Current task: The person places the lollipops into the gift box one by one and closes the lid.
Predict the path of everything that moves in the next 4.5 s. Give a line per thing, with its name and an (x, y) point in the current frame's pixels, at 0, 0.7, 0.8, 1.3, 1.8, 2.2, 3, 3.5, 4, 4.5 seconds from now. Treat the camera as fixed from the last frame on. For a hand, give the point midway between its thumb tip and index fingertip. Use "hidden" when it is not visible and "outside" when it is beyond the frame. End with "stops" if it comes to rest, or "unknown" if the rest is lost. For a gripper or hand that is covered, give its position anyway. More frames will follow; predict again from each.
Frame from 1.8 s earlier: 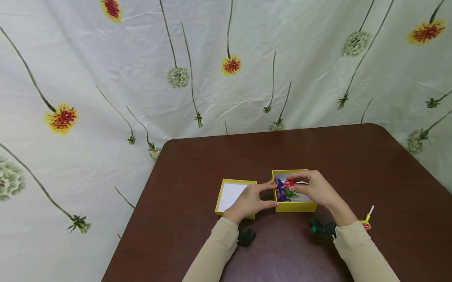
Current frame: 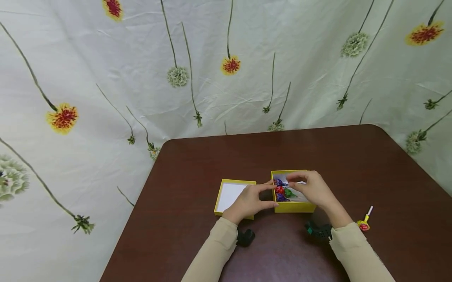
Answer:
yellow lollipop: (364, 225) (364, 225) (364, 225) (365, 226) (364, 225) (362, 224) (350, 212) (342, 208) (330, 199) (317, 192)
right hand: (279, 181) (332, 205) (340, 210) (349, 224) (348, 224) (347, 223) (336, 213) (329, 207) (319, 197) (306, 191)

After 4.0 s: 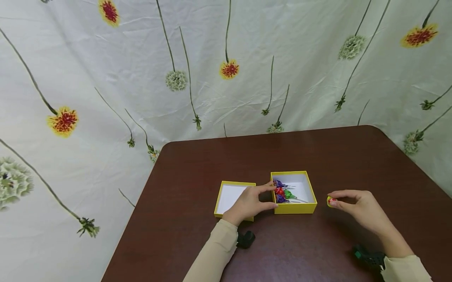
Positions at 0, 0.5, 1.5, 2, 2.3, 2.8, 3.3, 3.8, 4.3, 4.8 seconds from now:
yellow lollipop: (331, 201) (318, 194) (288, 193) (285, 198) (286, 200) (289, 201) (291, 202) (294, 202) (294, 202) hidden
yellow gift box lid: (235, 200) (235, 200) (235, 200) (235, 200) (235, 200) (235, 200) (237, 201) (237, 201) (236, 201) (239, 190)
left hand: (269, 195) (269, 195) (270, 196) (270, 196) (270, 197) (270, 197) (239, 198) (221, 205) (221, 206) (213, 186)
right hand: (320, 199) (307, 192) (278, 192) (274, 197) (274, 199) (272, 196) (247, 203) (241, 206) (243, 206) (245, 191)

